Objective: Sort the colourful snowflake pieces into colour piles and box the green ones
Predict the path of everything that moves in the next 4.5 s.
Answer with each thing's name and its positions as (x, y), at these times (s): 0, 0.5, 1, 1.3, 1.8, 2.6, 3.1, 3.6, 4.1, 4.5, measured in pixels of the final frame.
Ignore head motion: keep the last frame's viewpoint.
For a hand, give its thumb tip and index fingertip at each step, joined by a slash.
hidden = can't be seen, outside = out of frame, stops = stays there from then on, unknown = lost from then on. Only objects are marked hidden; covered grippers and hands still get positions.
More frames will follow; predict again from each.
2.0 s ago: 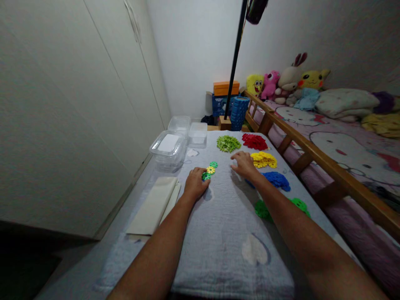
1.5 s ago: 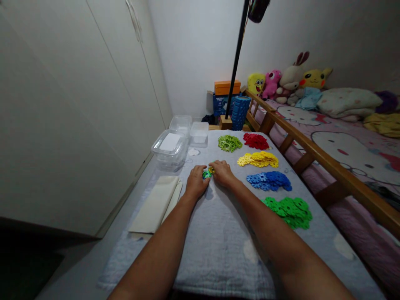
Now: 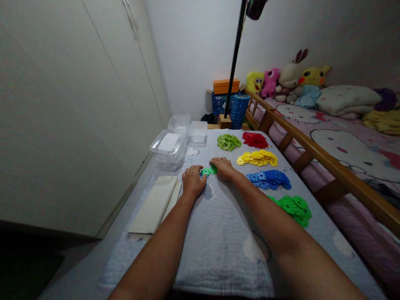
green snowflake piece: (214, 167) (218, 172) (218, 178) (223, 182) (291, 200) hidden hidden hidden hidden hidden
green snowflake piece: (211, 172) (211, 172) (211, 172) (211, 172) (211, 172) (211, 172) (209, 177) (223, 181) (300, 205) (302, 205)
right hand: (216, 168)/(209, 164) (220, 175)/(216, 171) (220, 182)/(216, 176) (223, 186)/(219, 178) (286, 204)/(278, 194) (243, 198)/(237, 188) (210, 182)/(206, 170) (226, 187)/(218, 175) (295, 207)/(290, 193) (295, 207)/(289, 194)

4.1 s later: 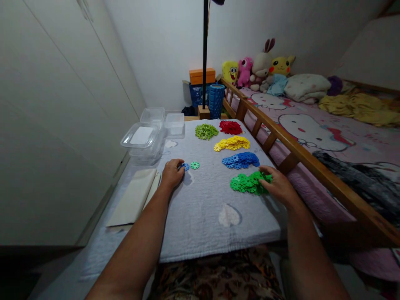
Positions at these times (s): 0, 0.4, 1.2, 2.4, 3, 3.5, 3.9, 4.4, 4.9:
blue snowflake piece: (186, 167) (186, 167) (185, 167) (185, 167) (185, 168) (196, 171) (213, 166) (234, 156) hidden
left hand: (183, 168)/(184, 163) (183, 168)/(184, 164) (186, 170)/(186, 165) (186, 170)/(185, 163) (186, 171)/(184, 164) (194, 173)/(197, 165) (194, 173)/(195, 166) stops
right hand: (260, 179)/(257, 169) (260, 179)/(256, 169) (194, 169)/(192, 160) (243, 185)/(235, 172) (205, 188)/(200, 180) (199, 175)/(197, 165) (215, 166)/(210, 164) (235, 154)/(232, 154) (233, 155)/(231, 155)

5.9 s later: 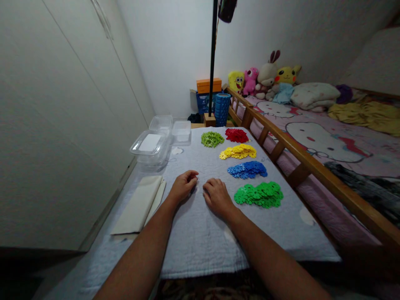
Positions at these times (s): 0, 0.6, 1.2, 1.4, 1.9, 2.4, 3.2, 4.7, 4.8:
clear plastic box: (151, 154) (151, 154) (153, 152) (153, 151) (154, 152) (201, 175) (205, 182) (209, 183) (210, 183)
clear lid with white label: (149, 142) (149, 142) (150, 141) (151, 142) (151, 144) (202, 167) (205, 174) (209, 176) (209, 175)
left hand: (198, 179)/(199, 176) (197, 178)/(199, 174) (157, 156)/(155, 149) (156, 156)/(156, 150) (159, 158)/(162, 154) (212, 185)/(213, 183) (199, 180)/(192, 169) (210, 201)/(194, 167) (210, 201)/(194, 167)
right hand: (204, 194)/(203, 191) (204, 193)/(203, 191) (205, 194)/(203, 192) (205, 194)/(203, 192) (206, 195)/(203, 192) (221, 174)/(219, 171) (219, 177)/(220, 170) (220, 165)/(220, 161) (221, 164)/(220, 160)

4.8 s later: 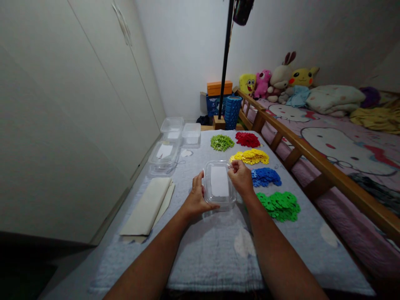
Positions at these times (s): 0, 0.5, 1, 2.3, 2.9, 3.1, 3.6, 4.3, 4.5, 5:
clear lid with white label: (219, 181) (219, 181) (220, 181) (221, 182) (223, 173) (232, 167) (218, 171) (184, 166) (190, 173) (193, 173)
left hand: (219, 208)/(204, 171) (219, 210)/(205, 171) (219, 209)/(205, 172) (219, 210)/(208, 172) (220, 209)/(209, 173) (221, 213)/(210, 174) (207, 189)/(204, 186) (180, 172)/(175, 174) (189, 178)/(186, 180) (195, 188)/(197, 191)
right hand: (231, 169)/(231, 165) (232, 171)/(231, 166) (231, 168)/(232, 164) (231, 172)/(231, 162) (241, 166)/(243, 155) (247, 163)/(251, 155) (232, 168)/(238, 157) (233, 181)/(234, 171) (232, 184)/(232, 175) (235, 183)/(232, 176)

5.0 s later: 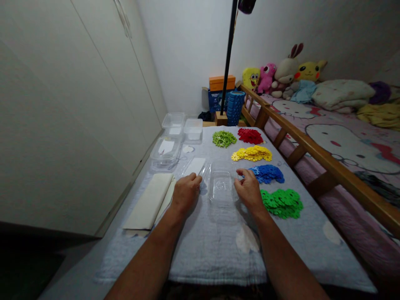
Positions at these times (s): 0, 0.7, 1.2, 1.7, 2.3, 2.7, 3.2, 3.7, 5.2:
green snowflake piece: hidden hidden hidden hidden hidden hidden (265, 197) (227, 190) (226, 200)
left hand: (197, 184)/(198, 187) (198, 188)/(199, 187) (205, 179)/(205, 175) (212, 186)/(207, 172) (213, 184)/(208, 172) (213, 184)/(208, 173) (214, 185)/(208, 173) (216, 187)/(209, 173) (215, 189)/(207, 172)
right hand: (237, 180)/(234, 172) (237, 178)/(234, 172) (235, 178)/(232, 173) (264, 190)/(262, 183) (269, 204)/(263, 193) (280, 205)/(273, 195) (262, 201)/(258, 191) (222, 198)/(223, 190) (240, 200)/(235, 188)

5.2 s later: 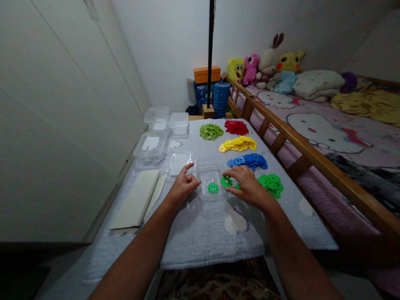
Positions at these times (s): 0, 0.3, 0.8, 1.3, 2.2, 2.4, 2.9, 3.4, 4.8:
green snowflake piece: (226, 181) (216, 184) (215, 189) (215, 189) hidden hidden hidden hidden hidden
green snowflake piece: hidden hidden hidden (255, 185) (207, 193) stops
green snowflake piece: hidden hidden hidden hidden hidden hidden (244, 188) (228, 180) (220, 194)
right hand: (227, 188)/(222, 178) (215, 190)/(212, 183) (249, 180)/(245, 175) (253, 189)/(249, 181) (216, 188)/(206, 182) (234, 174)/(228, 169) (243, 192)/(239, 186) (233, 185)/(226, 175) (243, 183)/(238, 175)

